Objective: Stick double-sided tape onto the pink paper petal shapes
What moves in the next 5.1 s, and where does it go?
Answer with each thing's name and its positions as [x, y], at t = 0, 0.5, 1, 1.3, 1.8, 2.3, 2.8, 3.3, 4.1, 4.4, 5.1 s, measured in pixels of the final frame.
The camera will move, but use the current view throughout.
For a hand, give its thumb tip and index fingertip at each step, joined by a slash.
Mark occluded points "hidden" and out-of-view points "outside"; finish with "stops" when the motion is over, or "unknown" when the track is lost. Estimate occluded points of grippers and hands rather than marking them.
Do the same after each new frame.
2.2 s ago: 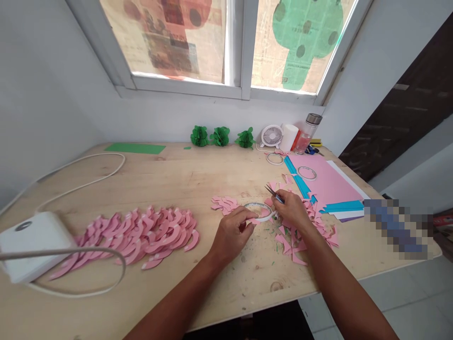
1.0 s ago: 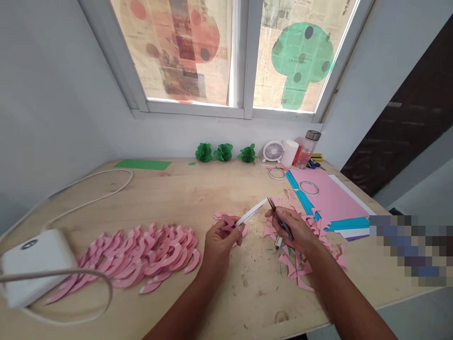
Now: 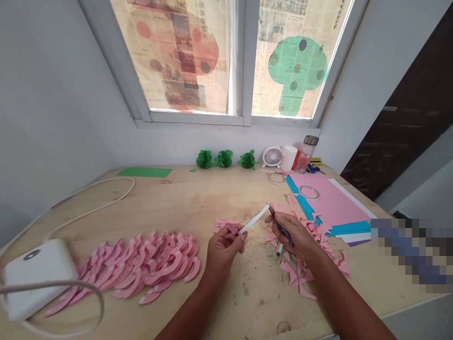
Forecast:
white double-sided tape roll: [254, 219] [255, 220] [256, 219] [256, 220] [256, 220] [258, 222] [256, 229] [251, 235] [246, 244] [239, 250] [240, 251]
small dark thread snips: [279, 225] [276, 216] [276, 211] [277, 211] [276, 210] [278, 210] [268, 217] [260, 224] [259, 227] [258, 229] [261, 231]
left hand: [247, 233]/[246, 232] [247, 234]/[245, 232] [247, 235]/[246, 233] [247, 234]/[246, 233] [247, 234]/[246, 234] [252, 238]/[251, 235] [252, 241]/[253, 234] [254, 243]/[255, 228] [251, 244]/[251, 249] [248, 239]/[243, 249] [248, 236]/[242, 246]
right hand: [276, 215]/[267, 221] [276, 215]/[271, 224] [277, 214]/[273, 222] [278, 214]/[274, 222] [278, 214]/[273, 223] [279, 215]/[275, 222] [271, 223]/[271, 234] [263, 231]/[263, 241] [261, 234]/[262, 244] [259, 237]/[259, 244] [260, 238]/[256, 242]

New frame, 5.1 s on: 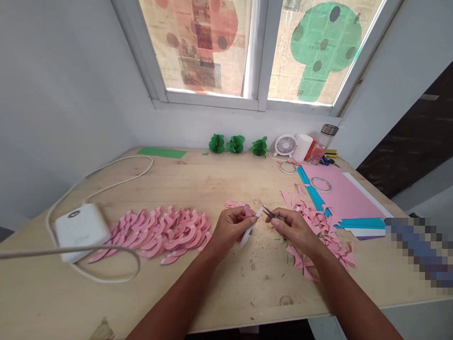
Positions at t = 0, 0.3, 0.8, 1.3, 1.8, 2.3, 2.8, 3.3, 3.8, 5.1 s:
right hand: [271, 220]/[265, 224] [270, 222]/[267, 228] [272, 220]/[267, 225] [270, 222]/[267, 230] [271, 221]/[268, 229] [270, 220]/[273, 229] [270, 220]/[264, 223] [268, 223]/[265, 229] [268, 221]/[270, 230] [266, 224]/[269, 231]

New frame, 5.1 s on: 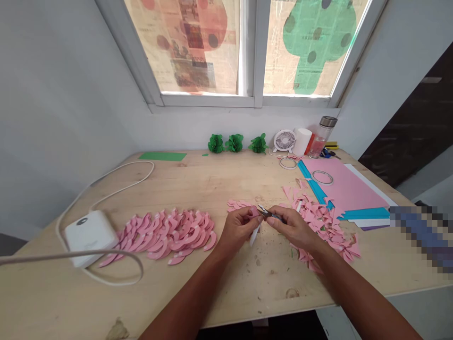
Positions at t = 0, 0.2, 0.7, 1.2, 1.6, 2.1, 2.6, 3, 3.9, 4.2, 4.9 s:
small dark thread snips: [268, 213] [270, 212] [271, 212] [269, 215] [269, 215] [268, 215] [268, 215] [267, 214] [271, 210] [273, 211] [276, 209]
right hand: [268, 219]/[272, 227] [268, 218]/[270, 225] [268, 218]/[267, 223] [266, 220]/[268, 225] [266, 220]/[268, 226] [265, 220]/[267, 226] [265, 220]/[267, 226] [264, 220]/[264, 225] [267, 216]/[269, 223] [268, 215]/[269, 220] [268, 217]/[268, 214]

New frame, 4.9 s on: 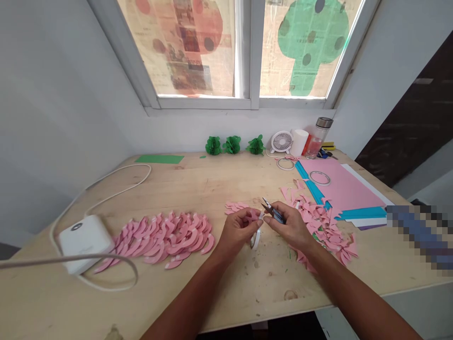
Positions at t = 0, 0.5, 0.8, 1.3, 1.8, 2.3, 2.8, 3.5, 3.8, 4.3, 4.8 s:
white double-sided tape roll: [256, 235] [252, 232] [252, 232] [251, 232] [250, 232] [253, 235] [254, 236] [254, 235] [251, 233] [247, 227] [249, 227]
pink paper petal: [254, 217] [249, 212] [248, 211] [248, 212] [248, 213] [254, 217] [255, 219] [255, 215] [251, 213] [245, 209] [248, 210]
left hand: [264, 221]/[260, 222] [258, 217]/[252, 222] [258, 217]/[252, 223] [259, 217]/[252, 224] [259, 218]/[253, 222] [265, 222]/[261, 224] [266, 224]/[262, 224] [264, 222]/[261, 221] [261, 218]/[255, 224] [254, 213]/[251, 219] [256, 215]/[253, 218]
right hand: [265, 218]/[265, 215] [263, 220]/[264, 223] [262, 222]/[262, 223] [263, 221]/[262, 222] [262, 221]/[264, 222] [265, 217]/[266, 214] [265, 219]/[268, 221] [267, 217]/[269, 218] [266, 216]/[267, 211] [263, 221]/[264, 222] [263, 222]/[262, 226]

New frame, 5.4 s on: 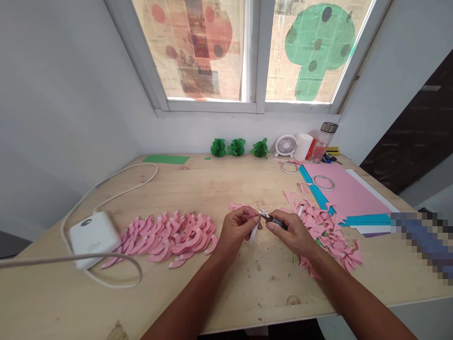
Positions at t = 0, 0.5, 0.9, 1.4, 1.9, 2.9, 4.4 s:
white double-sided tape roll: [254, 230] [255, 230] [255, 230] [255, 228] [269, 221] [281, 218] [281, 218]
small dark thread snips: [273, 218] [273, 219] [273, 218] [281, 212] [307, 195] [311, 194] [266, 225]
pink paper petal: [253, 213] [253, 215] [253, 215] [255, 215] [273, 231] [278, 216] [248, 219]
left hand: [261, 217]/[258, 221] [262, 217]/[259, 222] [262, 218]/[260, 221] [263, 219]/[260, 222] [278, 235]/[279, 234] [283, 224]/[281, 220] [255, 219]/[257, 221]
right hand: [267, 225]/[265, 229] [268, 223]/[268, 231] [268, 223]/[270, 227] [275, 216]/[275, 218] [300, 197]/[300, 200] [305, 195]/[303, 198] [264, 232]/[270, 227]

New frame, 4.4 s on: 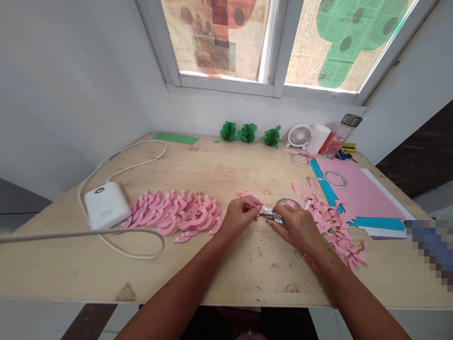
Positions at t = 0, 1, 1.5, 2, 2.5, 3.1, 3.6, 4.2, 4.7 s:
small dark thread snips: [273, 215] [275, 213] [281, 206] [288, 201] [290, 202] [289, 204] [279, 200] stops
right hand: [270, 221]/[276, 217] [272, 219]/[277, 217] [278, 211]/[281, 209] [286, 206]/[290, 206] [286, 205]/[290, 205] [286, 205]/[290, 203] [279, 214]/[272, 212] [279, 214]/[276, 218] [282, 210]/[279, 211]

